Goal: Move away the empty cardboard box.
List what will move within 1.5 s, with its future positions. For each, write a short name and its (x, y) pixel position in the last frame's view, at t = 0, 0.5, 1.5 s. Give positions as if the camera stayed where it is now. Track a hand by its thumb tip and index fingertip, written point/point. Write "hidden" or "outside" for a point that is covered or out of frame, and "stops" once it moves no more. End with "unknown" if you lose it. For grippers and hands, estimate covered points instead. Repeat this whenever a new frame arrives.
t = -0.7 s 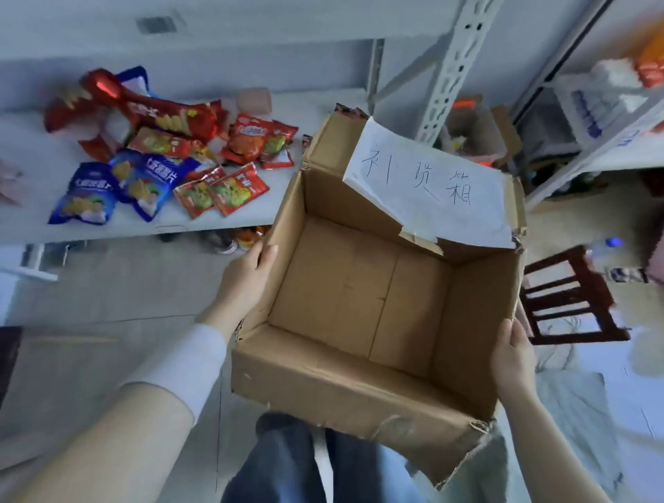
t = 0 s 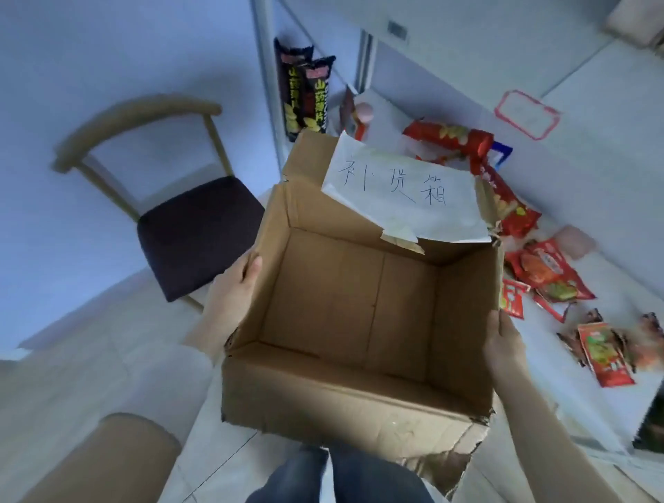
empty cardboard box with paper label: (361, 301) (220, 181) (184, 187)
left hand: (257, 255)/(253, 245) (97, 188)/(99, 188) (113, 218)/(114, 221)
right hand: (495, 310)/(495, 306) (312, 136)/(314, 140) (234, 150)/(240, 154)

